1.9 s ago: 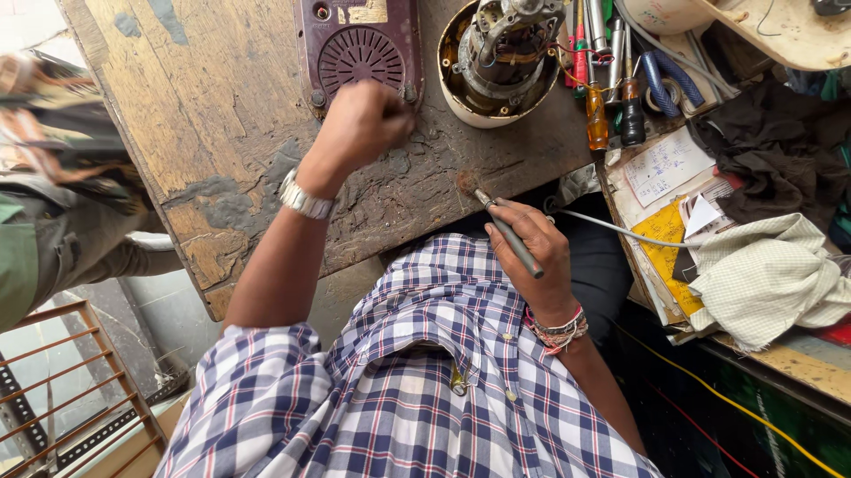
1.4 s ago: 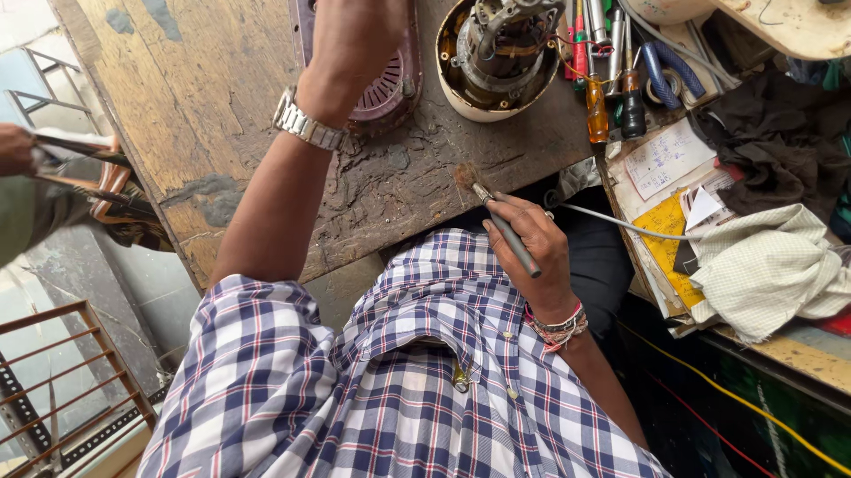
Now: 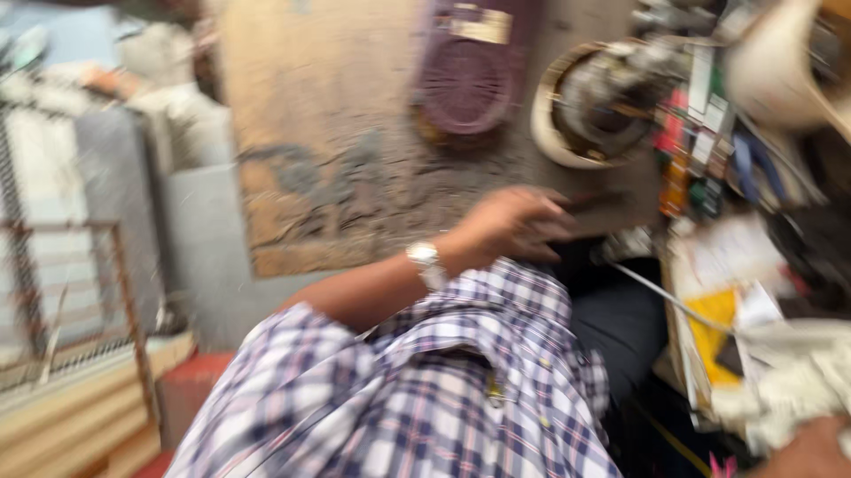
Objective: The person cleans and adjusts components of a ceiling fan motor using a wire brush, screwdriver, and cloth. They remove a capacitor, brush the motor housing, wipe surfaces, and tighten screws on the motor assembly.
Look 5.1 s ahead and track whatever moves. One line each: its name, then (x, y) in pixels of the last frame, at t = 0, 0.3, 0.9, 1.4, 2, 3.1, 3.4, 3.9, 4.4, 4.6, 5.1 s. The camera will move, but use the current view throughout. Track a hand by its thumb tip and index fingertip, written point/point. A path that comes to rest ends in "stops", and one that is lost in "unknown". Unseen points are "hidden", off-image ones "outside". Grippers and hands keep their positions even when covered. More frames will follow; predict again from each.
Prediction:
white checked cloth: (791, 382) (554, 278) (620, 252) (502, 232) (498, 207) (530, 238) (489, 252) (540, 226) (542, 225) (510, 202) (472, 150)
left hand: (546, 201)/(558, 199) (581, 235)/(602, 255) (551, 235)/(575, 244) (507, 240)/(520, 242) (506, 190)/(528, 197) (492, 237)/(502, 223) (486, 288)/(506, 273) (488, 229)/(506, 205) (511, 274)/(547, 212) (498, 245)/(521, 184) (460, 170)/(469, 140)
right hand: (688, 319)/(741, 305) (542, 262)/(588, 228) (674, 205)/(662, 216) (494, 250)/(503, 210) (493, 263)/(510, 207) (536, 264)/(556, 213) (498, 274)/(493, 226) (537, 252)/(548, 228) (513, 263)/(526, 218) (560, 260)/(559, 231) (475, 268)/(499, 209)

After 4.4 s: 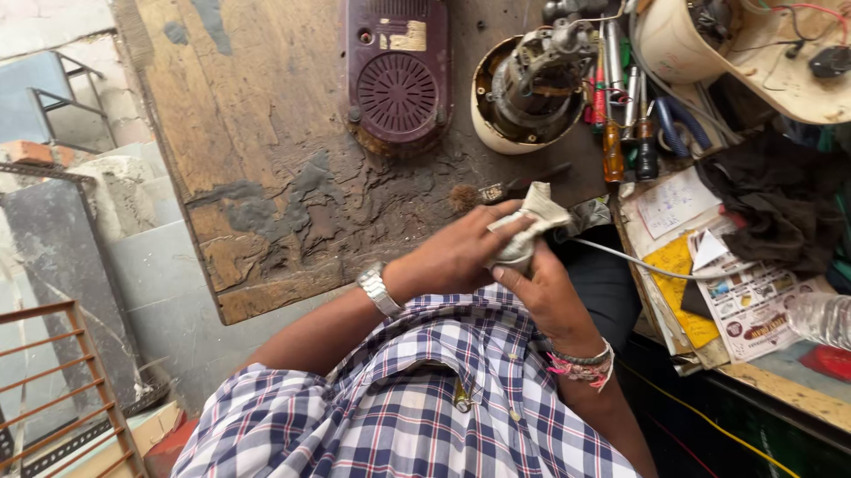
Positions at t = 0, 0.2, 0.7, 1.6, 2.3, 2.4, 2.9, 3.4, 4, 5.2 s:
white checked cloth: (528, 226) (496, 205) (456, 156) (445, 99) (437, 57) (466, 47) (533, 234) (831, 294) (750, 297) (750, 297)
green-handled screwdriver: (627, 144) (627, 144) (627, 144) (627, 144) (627, 144) (627, 144) (627, 144) (627, 144) (627, 144) (644, 165)
screwdriver with black and brown handle: (645, 142) (645, 142) (645, 142) (645, 142) (645, 142) (645, 142) (645, 142) (645, 142) (693, 122) (681, 129)
left hand: (501, 276)/(531, 213) (486, 248)/(504, 186) (445, 177)/(451, 147) (383, 8)/(385, 14) (436, 80)/(459, 51) (442, 64)/(453, 25) (508, 278)/(528, 225) (426, 171)/(430, 103) (429, 163)/(420, 99) (464, 184)/(462, 167)
right hand: (502, 265)/(511, 219) (545, 258)/(543, 229) (464, 271)/(483, 212) (486, 277)/(484, 251) (482, 275)/(480, 252) (483, 272)/(482, 250) (514, 267)/(515, 226) (794, 319)/(830, 300) (676, 158)/(699, 144) (636, 182)/(643, 183)

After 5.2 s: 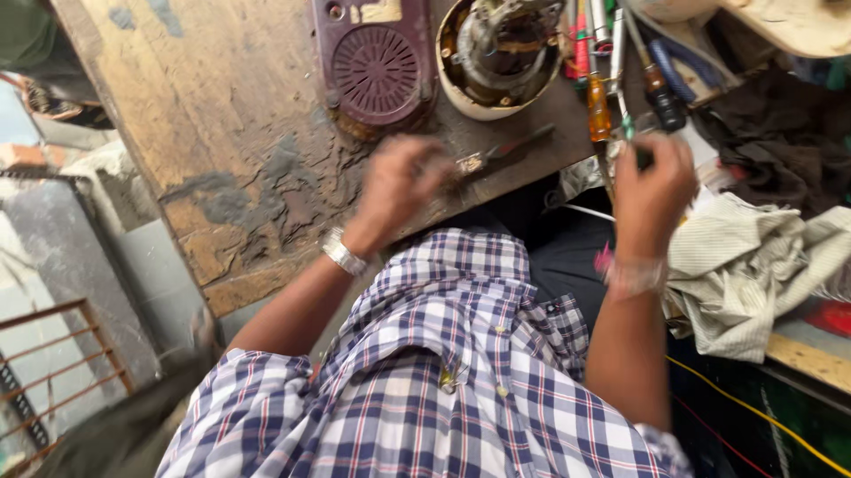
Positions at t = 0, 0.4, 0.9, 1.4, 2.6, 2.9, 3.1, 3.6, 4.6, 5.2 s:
green-handled screwdriver: (629, 130) (382, 69) (380, 34) (380, 46) (397, 61) (394, 90) (402, 78) (401, 87) (480, 177) (500, 199)
left hand: (444, 166)/(441, 149) (391, 87)/(380, 62) (377, 46)/(375, 48) (377, 51)/(370, 62) (390, 52)/(392, 47) (392, 81)/(397, 81) (398, 73)/(404, 77) (394, 74)/(400, 91) (482, 181)/(474, 142) (505, 186)/(500, 160)
right hand: (625, 147)/(634, 148) (461, 248)/(476, 198) (462, 251)/(473, 206) (467, 250)/(472, 212) (471, 248)/(472, 228) (472, 246)/(474, 230) (472, 245)/(473, 229) (474, 245)/(471, 231) (499, 204)/(499, 177) (504, 210)/(515, 197)

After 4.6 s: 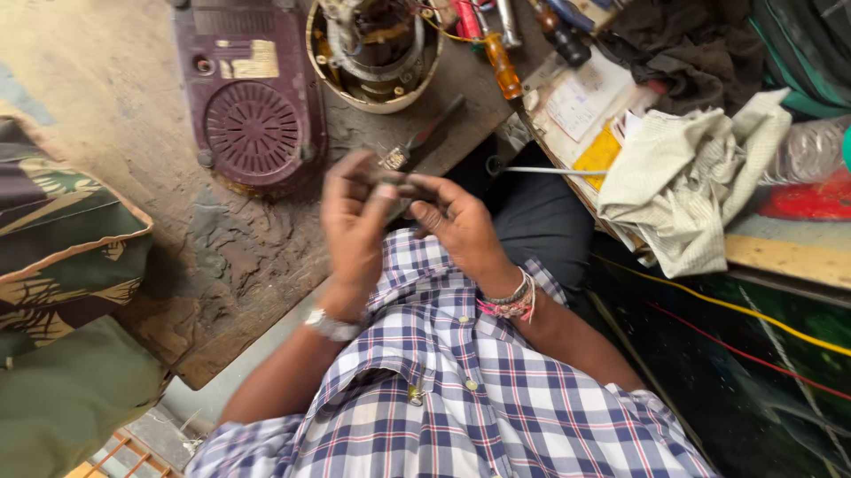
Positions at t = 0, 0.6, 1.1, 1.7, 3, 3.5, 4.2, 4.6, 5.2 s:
small brush with dark handle: (415, 141) (415, 141) (415, 141) (420, 131) (283, 131) (266, 70) (287, 146) (269, 153) (290, 183)
green-handled screwdriver: (396, 182) (429, 195) (484, 121) (533, 70) stops
left hand: (388, 190)/(369, 154) (416, 186)/(408, 160) (406, 150)/(391, 114) (396, 185)/(380, 159) (250, 204)/(162, 134) (242, 205)/(172, 133) (245, 209)/(156, 129) (202, 201)/(131, 124) (194, 206)/(89, 144)
right hand: (416, 206)/(409, 179) (429, 207)/(437, 191) (495, 161)/(501, 146) (496, 126)/(505, 109) (225, 126)/(218, 105) (222, 105)/(223, 94) (267, 174)/(241, 161) (260, 195)/(237, 185) (262, 200)/(238, 186)

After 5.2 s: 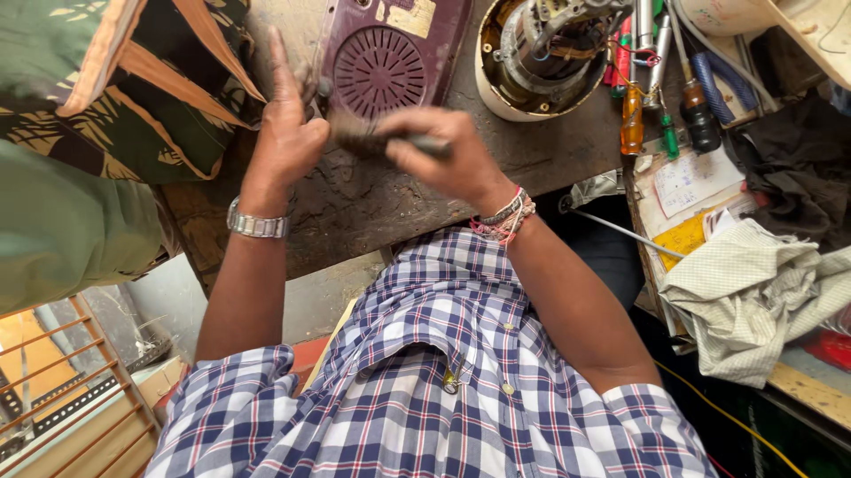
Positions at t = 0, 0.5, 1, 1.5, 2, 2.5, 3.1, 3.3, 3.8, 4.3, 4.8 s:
small brush with dark handle: (392, 138) (387, 125) (579, 100) (529, 143) (658, 158) (658, 149) (521, 162) (644, 157) (644, 58) (580, 143) (566, 197)
left hand: (315, 122)/(265, 29) (294, 82)/(301, 83) (399, 81)/outside (427, 70)/(402, 6) (428, 77)/(420, 33) (502, 39)/outside (461, 85)/(465, 56) (448, 87)/(453, 59) (455, 105)/(461, 77) (442, 99)/(449, 74) (446, 128)/(451, 111)
right hand: (393, 141)/(381, 120) (397, 191)/(371, 161) (562, 138)/(566, 119) (502, 159)/(502, 132) (621, 168)/(623, 152) (611, 154)/(610, 142) (524, 192)/(523, 183) (623, 166)/(624, 159) (620, 66)/(632, 53) (537, 176)/(532, 164) (544, 219)/(557, 204)

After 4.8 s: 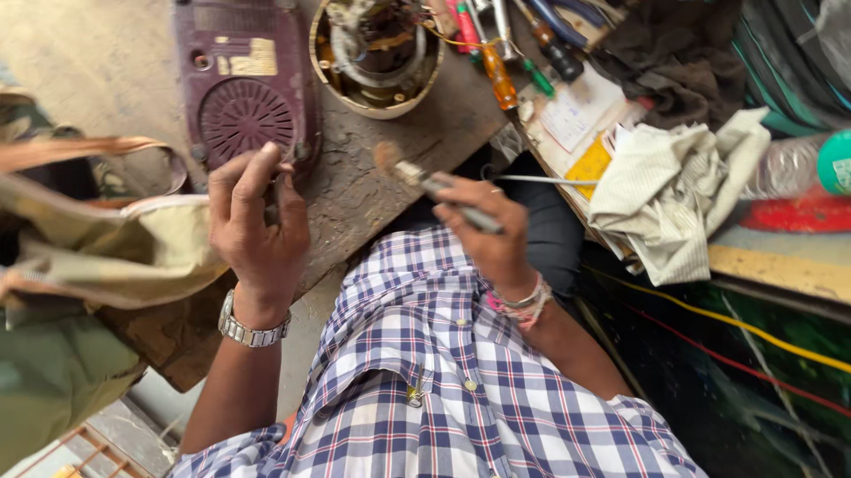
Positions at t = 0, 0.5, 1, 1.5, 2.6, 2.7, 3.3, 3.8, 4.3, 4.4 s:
small brush with dark handle: (436, 187) (524, 168) (571, 137) (575, 142) (474, 116) (512, 145) (588, 118) stops
pair of white capacitors with blue wire: hidden hidden hidden hidden (174, 106) (174, 106) (174, 106) (174, 106) (210, 138) (212, 136)
left hand: (291, 172)/(286, 155) (372, 194)/(367, 179) (365, 205)/(362, 187) (360, 214)/(366, 200) (379, 231)/(380, 204) (382, 232)/(384, 207) (391, 232)/(387, 200) (290, 175)/(269, 139) (261, 162)/(197, 106) (283, 182)/(204, 114)
right hand: (438, 211)/(441, 192) (531, 188)/(536, 172) (592, 159)/(596, 142) (611, 162)/(613, 147) (492, 135)/(493, 118) (527, 161)/(531, 146) (687, 151)/(640, 123) (512, 192)/(514, 166) (476, 215)/(475, 191) (477, 215)/(476, 192)

